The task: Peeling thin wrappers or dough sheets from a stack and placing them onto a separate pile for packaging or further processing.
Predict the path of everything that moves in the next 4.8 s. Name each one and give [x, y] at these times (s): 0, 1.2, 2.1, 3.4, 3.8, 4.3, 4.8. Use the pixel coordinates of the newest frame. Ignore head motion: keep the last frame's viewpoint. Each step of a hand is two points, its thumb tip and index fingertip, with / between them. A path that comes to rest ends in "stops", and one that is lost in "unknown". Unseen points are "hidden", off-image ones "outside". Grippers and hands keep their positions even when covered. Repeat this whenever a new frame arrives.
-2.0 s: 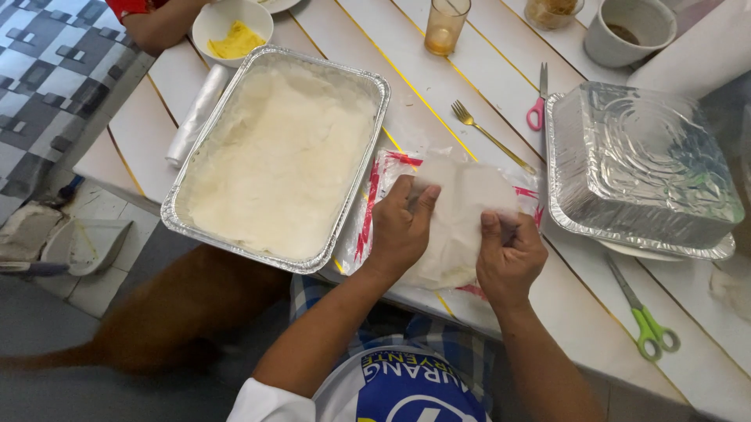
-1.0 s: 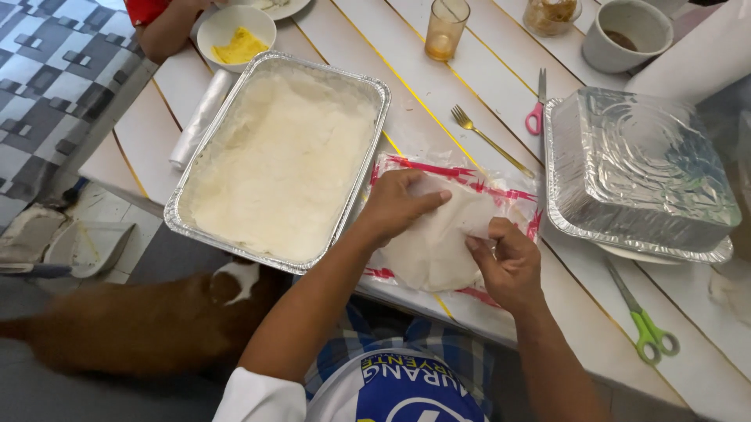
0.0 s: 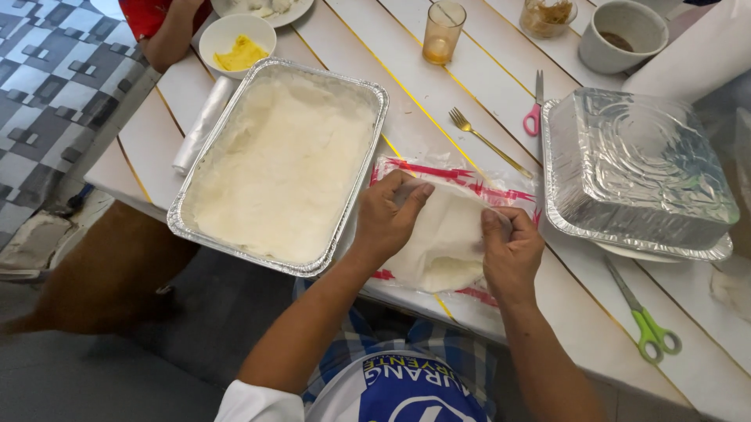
thin translucent white wrapper: [446, 229] [435, 241] [422, 252] [419, 260] [417, 260] [419, 258] [418, 248]
thin translucent white wrapper: [449, 229] [439, 241] [426, 252] [422, 260] [420, 260] [423, 258] [423, 248]
left hand: [429, 185]/[421, 194] [426, 195]/[427, 203] [416, 199]/[415, 203] [410, 206]/[413, 210] [410, 208]/[411, 207] [407, 207]/[409, 208] [411, 208]/[416, 206]
right hand: [487, 211]/[486, 213] [462, 222]/[470, 225] [441, 206]/[434, 190] [430, 216]/[433, 210] [432, 214]/[432, 211] [435, 210]/[434, 211] [432, 215]/[428, 204]

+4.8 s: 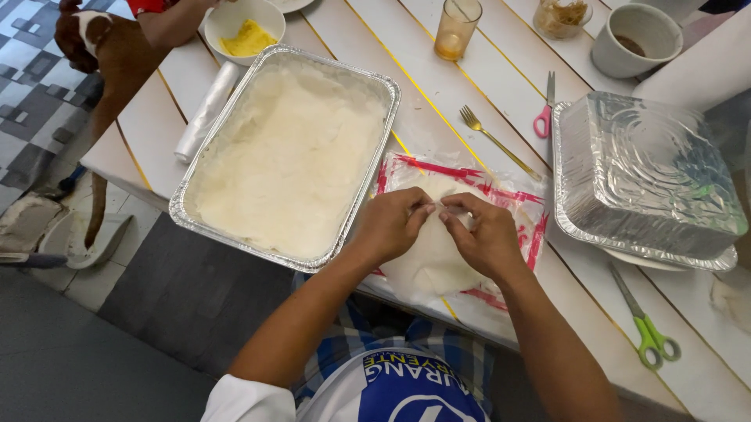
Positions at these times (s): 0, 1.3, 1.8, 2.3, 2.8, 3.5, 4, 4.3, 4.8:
thin translucent white wrapper: [431, 249] [432, 243] [429, 248] [428, 244] [436, 241] [431, 233] [432, 229] stops
thin translucent white wrapper: [435, 249] [439, 243] [437, 248] [437, 244] [446, 239] [447, 229] [452, 224] stops
left hand: [426, 208]/[430, 205] [420, 199]/[422, 205] [425, 203]/[424, 210] [429, 204]/[419, 205] [432, 200]/[427, 210] [416, 189]/[411, 204] [426, 191]/[419, 201] [413, 187]/[408, 199] [404, 185]/[401, 201]
right hand: [446, 216]/[442, 204] [455, 204]/[450, 208] [443, 200]/[442, 208] [448, 201]/[445, 210] [449, 214]/[457, 208] [454, 206]/[459, 215] [441, 226]/[452, 222] [461, 222]/[468, 226] [468, 222]/[474, 227]

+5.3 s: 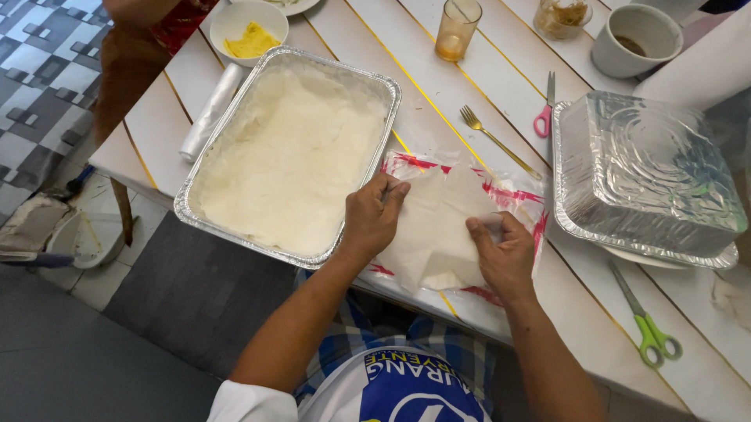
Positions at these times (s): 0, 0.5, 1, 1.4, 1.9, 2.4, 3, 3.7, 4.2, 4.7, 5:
thin translucent white wrapper: [426, 225] [427, 226] [437, 239] [428, 227] [422, 224] [420, 224] [420, 223] [416, 223] [412, 223] [407, 225] [382, 232]
thin translucent white wrapper: [458, 223] [461, 225] [467, 231] [468, 227] [467, 228] [470, 230] [474, 232] [480, 233] [481, 237] [482, 239] [490, 249]
left hand: [401, 182]/[399, 197] [404, 184]/[402, 196] [443, 197]/[436, 197] [412, 181]/[408, 192] [401, 177]/[399, 192] [398, 177]/[396, 191] [396, 176]/[395, 189] [394, 175]/[392, 187] [387, 174]/[387, 187] [385, 175]/[383, 188] [371, 183]/[369, 196]
right hand: [471, 218]/[477, 226] [476, 220]/[482, 229] [473, 214]/[474, 219] [483, 207]/[483, 221] [482, 206]/[480, 217] [486, 209]/[482, 219] [491, 213]/[489, 224] [496, 211]/[497, 226] [499, 214]/[498, 226] [505, 223]/[505, 232] [513, 228]/[513, 235]

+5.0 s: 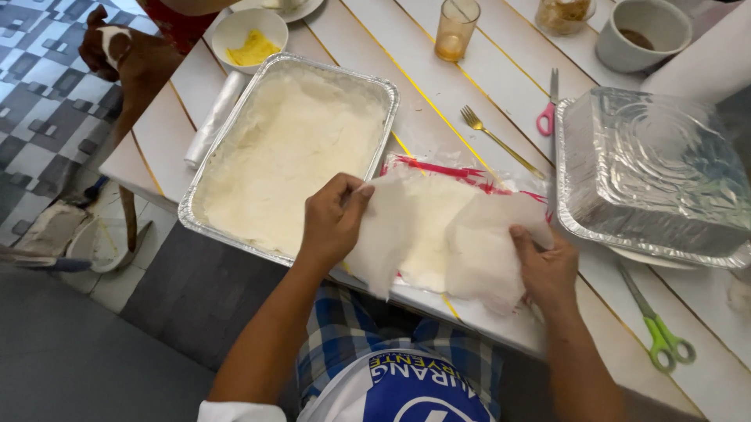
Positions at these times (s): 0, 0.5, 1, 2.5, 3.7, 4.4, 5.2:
thin translucent white wrapper: [379, 234] [212, 316] [244, 235] [285, 136] [288, 134] hidden hidden
thin translucent white wrapper: [490, 250] [473, 256] [454, 247] [451, 243] [453, 251] [400, 218] [282, 207]
left hand: [367, 186]/[365, 199] [228, 286]/[235, 285] [251, 174]/[252, 183] [245, 111]/[245, 100] [257, 111]/[250, 99] [368, 205]/[368, 172] [254, 160]/[246, 160]
right hand: [513, 229]/[514, 236] [474, 219]/[475, 220] [449, 208]/[450, 208] [451, 210]/[452, 197] [458, 229]/[451, 200] [397, 169]/[392, 161] [399, 194]/[400, 190]

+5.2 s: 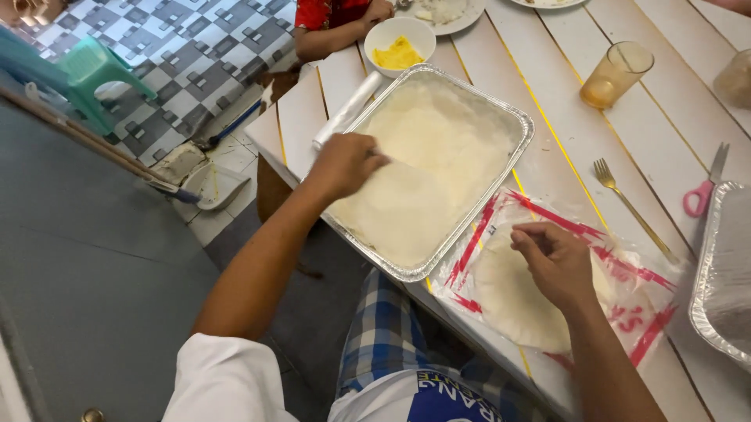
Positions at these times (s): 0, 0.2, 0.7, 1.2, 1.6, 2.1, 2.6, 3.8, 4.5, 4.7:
thin translucent white wrapper: [393, 211] [387, 204] [377, 201] [386, 193] [380, 197] [383, 190] [383, 190] hidden hidden hidden
left hand: [385, 162]/[377, 159] [360, 167]/[353, 166] [343, 165]/[332, 162] [363, 154]/[356, 159] [343, 178]/[328, 171] [353, 164]/[341, 155] [346, 156]/[344, 143] [427, 265]/[424, 226] [484, 308]/[476, 278] [488, 304]/[474, 268]
right hand: [514, 234]/[515, 230] [530, 243]/[528, 242] [535, 246]/[533, 246] [538, 248]/[536, 248] [535, 252]/[533, 250] [533, 251]/[531, 251] [532, 251]/[531, 252] [625, 262]/[628, 255] [505, 325]/[522, 298] [509, 316]/[523, 300]

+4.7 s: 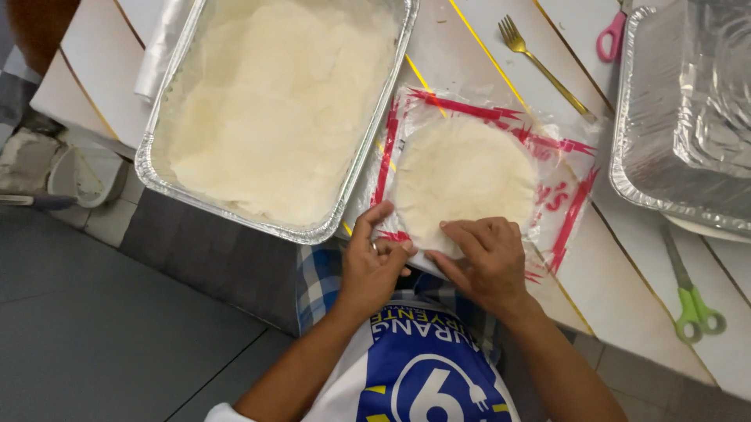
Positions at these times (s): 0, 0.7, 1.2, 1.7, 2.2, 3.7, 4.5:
left hand: [408, 245]/[386, 206] [405, 230]/[383, 195] [410, 219]/[405, 201] [417, 230]/[406, 195] [421, 238]/[418, 208] stops
right hand: [433, 249]/[443, 229] [513, 248]/[533, 228] [478, 260]/[491, 239] [436, 253]/[443, 235] [436, 246]/[440, 235] [435, 245]/[441, 227] [441, 228]/[444, 210]

